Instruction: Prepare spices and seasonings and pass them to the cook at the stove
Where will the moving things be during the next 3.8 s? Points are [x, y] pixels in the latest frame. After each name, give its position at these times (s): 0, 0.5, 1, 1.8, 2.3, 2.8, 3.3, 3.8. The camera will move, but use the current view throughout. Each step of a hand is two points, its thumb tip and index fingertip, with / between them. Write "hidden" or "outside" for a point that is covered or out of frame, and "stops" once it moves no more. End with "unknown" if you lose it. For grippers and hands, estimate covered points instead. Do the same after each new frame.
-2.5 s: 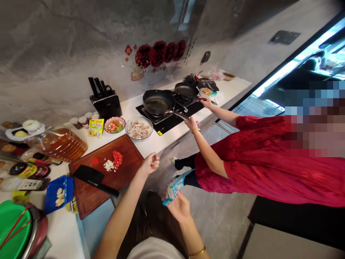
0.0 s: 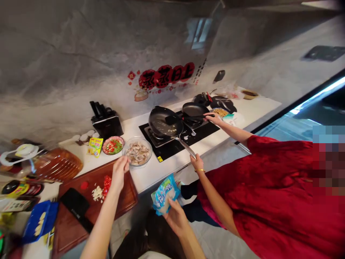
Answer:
blue rock sugar bag: [165, 194] [122, 209] [98, 236] [81, 201] [92, 197] [92, 195] [91, 196] [90, 206]
left hand: [127, 155]/[130, 162] [89, 216]/[98, 213] outside/[63, 242] [61, 210]/[72, 200] [87, 205]/[86, 202] [86, 203]/[86, 202] [85, 209]/[89, 206] [85, 212]/[88, 213]
right hand: [168, 198]/[165, 192] [124, 216]/[126, 208] [98, 238]/[95, 231] [87, 201]/[90, 191] [91, 204]/[95, 193] [95, 204]/[99, 189] [95, 209]/[96, 197] [91, 219]/[93, 204]

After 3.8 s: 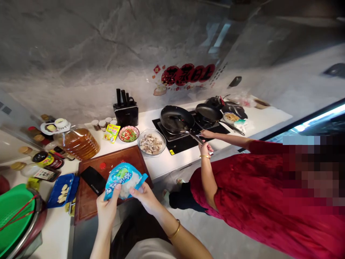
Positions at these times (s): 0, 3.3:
left hand: [120, 185]/[120, 188] [88, 217]/[106, 198]
right hand: [130, 190]/[127, 179] [92, 239]/[87, 216]

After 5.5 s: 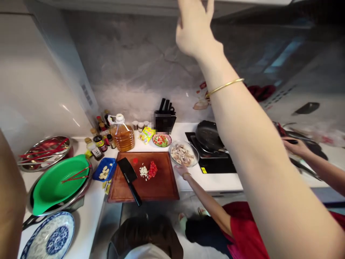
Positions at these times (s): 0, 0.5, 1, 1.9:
right hand: [184, 8]/[174, 20] [182, 165]/[164, 154] [165, 208]/[158, 200] [238, 231]/[228, 216]

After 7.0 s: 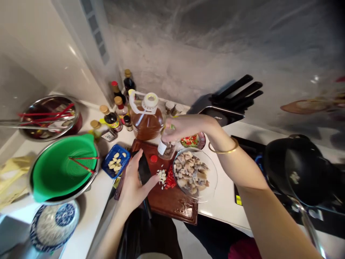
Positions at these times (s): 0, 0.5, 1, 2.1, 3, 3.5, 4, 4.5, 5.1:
clear jar of brown spice: [166, 147] [137, 173] [113, 206] [114, 184] [112, 180] [111, 179] [108, 181] [110, 179] [115, 179]
round lid of brown spice jar: [170, 135] [150, 156] [153, 176] [128, 149] [128, 149] [128, 149] [132, 145] [130, 145] [82, 201]
left hand: [156, 176]/[144, 153] [148, 185]/[141, 168] [108, 238]/[129, 194] [120, 189]/[111, 175] [118, 183]/[106, 171] [119, 184]/[106, 170] [116, 185]/[103, 173] [117, 183]/[103, 171] [127, 184]/[114, 167]
right hand: [163, 140]/[173, 137] [136, 177]/[137, 161] [140, 199]/[123, 190] [116, 190]/[110, 184] [144, 163]/[143, 154] [139, 145]/[142, 148] [136, 145]/[139, 141] [135, 144]/[138, 144] [121, 191]/[112, 179]

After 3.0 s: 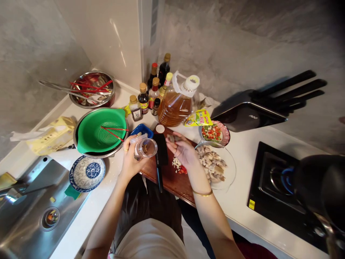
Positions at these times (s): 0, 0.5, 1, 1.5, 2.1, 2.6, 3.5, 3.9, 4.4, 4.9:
clear jar of brown spice: [146, 149] [143, 149] [140, 150] [142, 149] [149, 149] [163, 169] [160, 178] [167, 160] [211, 118] hidden
round lid of brown spice jar: [160, 129] [160, 129] [159, 128] [159, 127] [144, 146] [152, 176] [153, 197] [171, 161] hidden hidden
left hand: [150, 153]/[142, 140] [150, 155]/[141, 141] [146, 155]/[137, 142] [147, 154]/[138, 141] [157, 156]/[148, 140] [162, 192]/[171, 163] [158, 188]/[172, 179] [172, 170]/[170, 152] [183, 145]/[178, 129] [171, 150]/[172, 141]
right hand: [177, 142]/[175, 134] [166, 130]/[167, 133] [160, 130]/[163, 128] [159, 129]/[162, 129] [156, 158]/[150, 146] [174, 167]/[157, 145] [178, 187]/[157, 166] [169, 159]/[174, 154] [208, 121]/[214, 115] unknown

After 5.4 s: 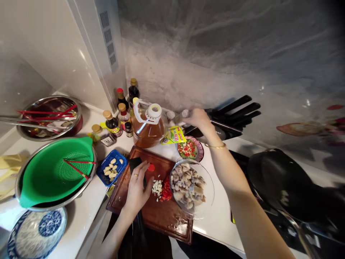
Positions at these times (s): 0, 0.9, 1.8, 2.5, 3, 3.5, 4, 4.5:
clear jar of pale dried spice: [185, 117] [99, 230] outside outside outside outside outside outside
left hand: [151, 177]/[150, 164] [119, 232]/[119, 201] outside outside outside outside outside outside
right hand: [180, 122]/[187, 115] [105, 250]/[106, 196] outside/[62, 252] [13, 240]/[25, 238] outside outside outside outside

